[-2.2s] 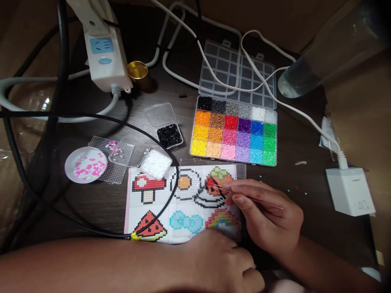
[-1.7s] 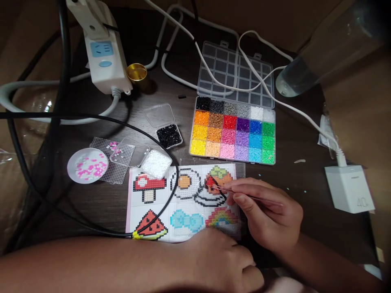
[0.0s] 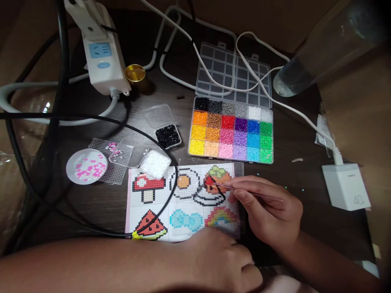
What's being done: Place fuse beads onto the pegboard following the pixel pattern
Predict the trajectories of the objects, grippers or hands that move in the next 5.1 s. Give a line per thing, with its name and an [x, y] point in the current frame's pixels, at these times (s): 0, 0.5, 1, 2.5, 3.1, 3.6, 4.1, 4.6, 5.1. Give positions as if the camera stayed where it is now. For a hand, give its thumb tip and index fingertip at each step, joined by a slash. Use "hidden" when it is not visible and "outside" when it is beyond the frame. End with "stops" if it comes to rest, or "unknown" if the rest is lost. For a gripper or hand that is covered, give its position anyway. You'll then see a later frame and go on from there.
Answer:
right hand: [236, 189]/[229, 191] [238, 189]/[231, 194] [236, 189]/[230, 200] [241, 188]/[235, 197] [239, 188]/[233, 199] [241, 188]/[235, 196] [239, 187]/[232, 191] stops

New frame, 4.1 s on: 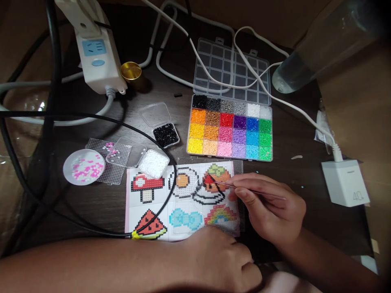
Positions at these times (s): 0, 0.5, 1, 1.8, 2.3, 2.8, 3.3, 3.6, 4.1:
pink tweezers: [252, 190] [252, 191] [252, 192] [252, 192] [253, 191] [256, 192] [259, 193] [261, 195] [256, 195]
left hand: [245, 269]/[237, 274] [245, 268]/[238, 273] [245, 268]/[237, 273] [248, 256]/[251, 257] [245, 243]/[219, 186] [241, 230]/[208, 183] [242, 234]/[211, 182] [246, 242]/[237, 201] [243, 249]/[235, 256]

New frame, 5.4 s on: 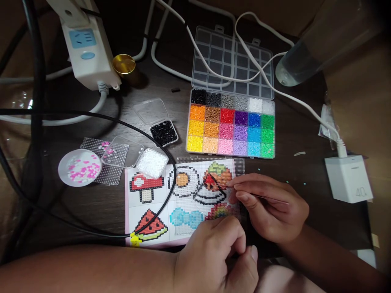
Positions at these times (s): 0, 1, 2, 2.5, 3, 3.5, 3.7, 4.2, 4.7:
pink tweezers: [257, 195] [259, 196] [262, 196] [295, 159] [319, 174] [310, 200] [326, 199] outside [387, 213]
left hand: [244, 248]/[237, 256] [245, 251]/[239, 258] [244, 250]/[238, 259] [249, 260]/[242, 267] [265, 233]/[252, 215] [280, 237]/[264, 258] [288, 237]/[270, 258] [275, 155]/[265, 164] unknown
right hand: [239, 192]/[231, 195] [240, 190]/[232, 192] [240, 191]/[234, 193] [308, 147]/[296, 157] [341, 159]/[322, 168] [351, 187]/[315, 195] [367, 189]/[328, 198] outside outside/[380, 206]

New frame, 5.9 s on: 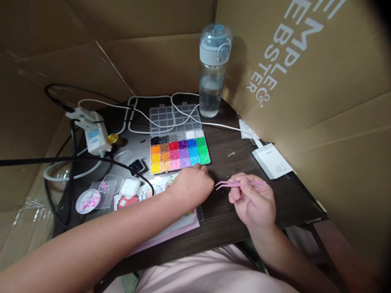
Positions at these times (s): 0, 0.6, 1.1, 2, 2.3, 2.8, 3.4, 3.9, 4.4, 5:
pink tweezers: [239, 184] [246, 183] [246, 181] [242, 183] [244, 183] [243, 183] [243, 182] [244, 183] [252, 181] [227, 193]
left hand: [203, 181]/[202, 186] [206, 180]/[205, 184] [201, 178]/[201, 180] [205, 180]/[204, 183] [199, 171]/[197, 174] [185, 160]/[188, 163] [193, 158]/[191, 163] [210, 181]/[207, 185] [206, 178]/[206, 181] [188, 162]/[187, 158]
right hand: [242, 179]/[237, 180] [250, 178]/[246, 180] [248, 176]/[244, 181] [245, 178]/[241, 181] [246, 177]/[242, 181] [246, 178]/[241, 181] [246, 178]/[242, 181] [247, 177]/[242, 181] [263, 175]/[253, 179] [224, 192]/[221, 195]

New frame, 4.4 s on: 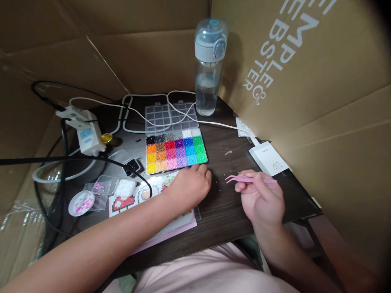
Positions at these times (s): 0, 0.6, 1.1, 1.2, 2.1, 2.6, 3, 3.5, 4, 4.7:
pink tweezers: [249, 179] [224, 192] [222, 196] [221, 200] [218, 196] [232, 180] [243, 167] [228, 162] [213, 157] [213, 155]
left hand: [203, 178]/[203, 180] [185, 162]/[184, 157] [190, 167]/[187, 157] [190, 165]/[187, 155] [193, 232]/[198, 236] [197, 247]/[201, 251] [197, 244]/[202, 248] [196, 243]/[201, 246] [195, 244]/[197, 251] [196, 236]/[197, 246]
right hand: [259, 173]/[249, 178] [221, 191]/[218, 195] [222, 194]/[224, 198] [222, 196]/[223, 198] [220, 192]/[222, 194] [190, 156]/[198, 164] [235, 166]/[241, 176] [243, 175]/[241, 177] [211, 159]/[211, 165] [223, 128]/[208, 148]

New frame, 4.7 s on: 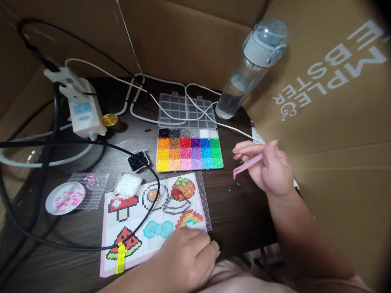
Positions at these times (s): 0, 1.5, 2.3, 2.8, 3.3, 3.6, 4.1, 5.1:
pink tweezers: [249, 164] [231, 160] [230, 160] [230, 161] [229, 161] [233, 158] [234, 159] [231, 161]
right hand: [272, 137]/[242, 155] [221, 160]/[218, 162] [221, 159]/[218, 162] [220, 159]/[217, 162] [219, 159]/[217, 163] [226, 155]/[222, 158] [227, 156]/[223, 159] [222, 158]/[219, 163]

